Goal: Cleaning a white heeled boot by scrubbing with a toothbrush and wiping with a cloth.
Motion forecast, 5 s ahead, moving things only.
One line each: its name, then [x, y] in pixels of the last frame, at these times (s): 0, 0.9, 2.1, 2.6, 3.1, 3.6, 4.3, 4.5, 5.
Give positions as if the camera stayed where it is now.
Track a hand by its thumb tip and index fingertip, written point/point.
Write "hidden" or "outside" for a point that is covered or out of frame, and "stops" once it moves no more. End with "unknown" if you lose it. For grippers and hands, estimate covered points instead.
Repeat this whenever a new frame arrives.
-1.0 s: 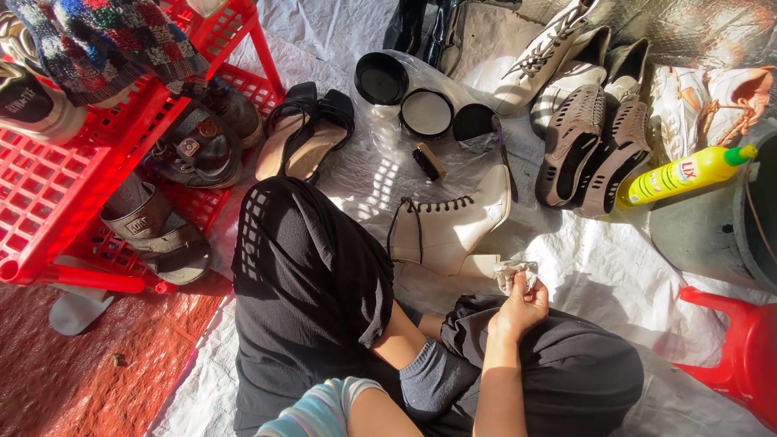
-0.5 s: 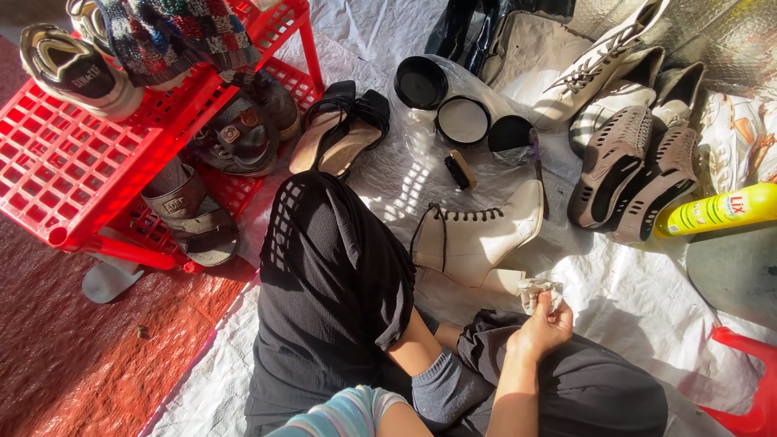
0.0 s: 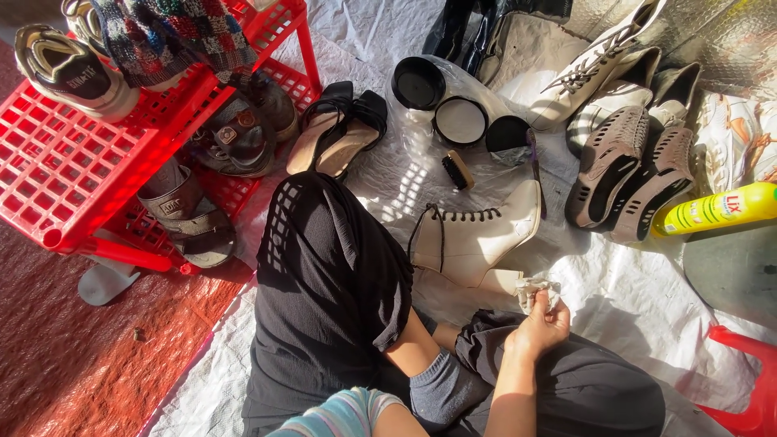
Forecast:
white lace-up heeled boot: [476, 240] [476, 240] [484, 264] [486, 262] [484, 262] [486, 261] [483, 279] [486, 284] [482, 286]
crumpled white cloth: [537, 293] [539, 293] [495, 285] [499, 282] [500, 277] [501, 276] [540, 302] [542, 302] [519, 266]
left hand: outside/[711, 435] [483, 272]/[497, 262] [489, 322]/[484, 269] [491, 320]/[482, 268] [488, 322]/[480, 270] [492, 324]/[485, 270] [486, 312]/[480, 264] [478, 292]/[480, 257] [477, 295]/[485, 259]
right hand: [539, 288]/[548, 292] [547, 291]/[556, 296] [499, 295]/[504, 281] [496, 284]/[505, 279] [501, 282]/[514, 278] [488, 280]/[499, 278] [545, 304]/[550, 303] [547, 308]/[556, 309] [520, 266]/[525, 257]

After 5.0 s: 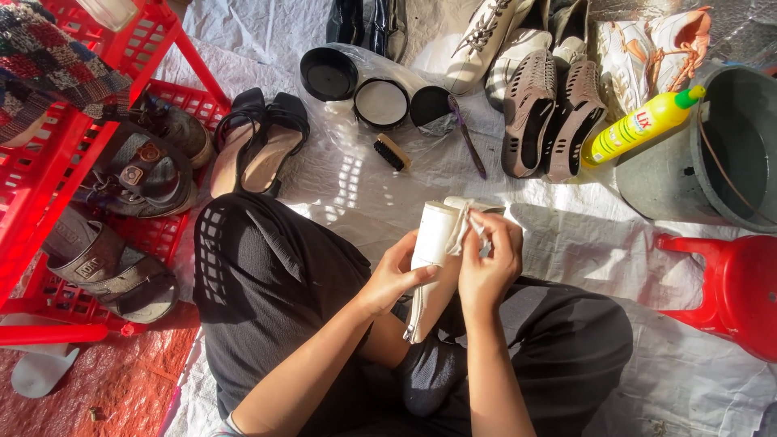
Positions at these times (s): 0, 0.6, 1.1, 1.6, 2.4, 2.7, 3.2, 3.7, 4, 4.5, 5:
white lace-up heeled boot: [439, 257] [443, 246] [445, 254] [441, 258] [431, 235] [431, 229] [443, 235] [448, 254] [446, 254] [445, 244] [435, 223]
crumpled white cloth: [469, 228] [443, 261] [475, 255] [479, 233] [428, 279] [392, 294] [424, 260] [535, 205] [481, 224] [550, 235] [551, 236]
left hand: [437, 267]/[437, 230] [440, 277]/[438, 229] [416, 255]/[424, 220] [421, 252]/[421, 219] [385, 222]/[406, 229] [381, 219]/[408, 229] [393, 202]/[430, 224] [422, 245]/[420, 222] [426, 248]/[417, 218] [401, 210]/[429, 227] [377, 218]/[408, 250]
right hand: [470, 228]/[471, 217] [440, 261]/[439, 247] [488, 260]/[501, 255] [474, 237]/[479, 220] [432, 284]/[428, 270] [401, 291]/[390, 278] [431, 261]/[425, 245] [537, 222]/[534, 204] [494, 229]/[486, 213] [549, 233]/[559, 227] [550, 233]/[565, 229]

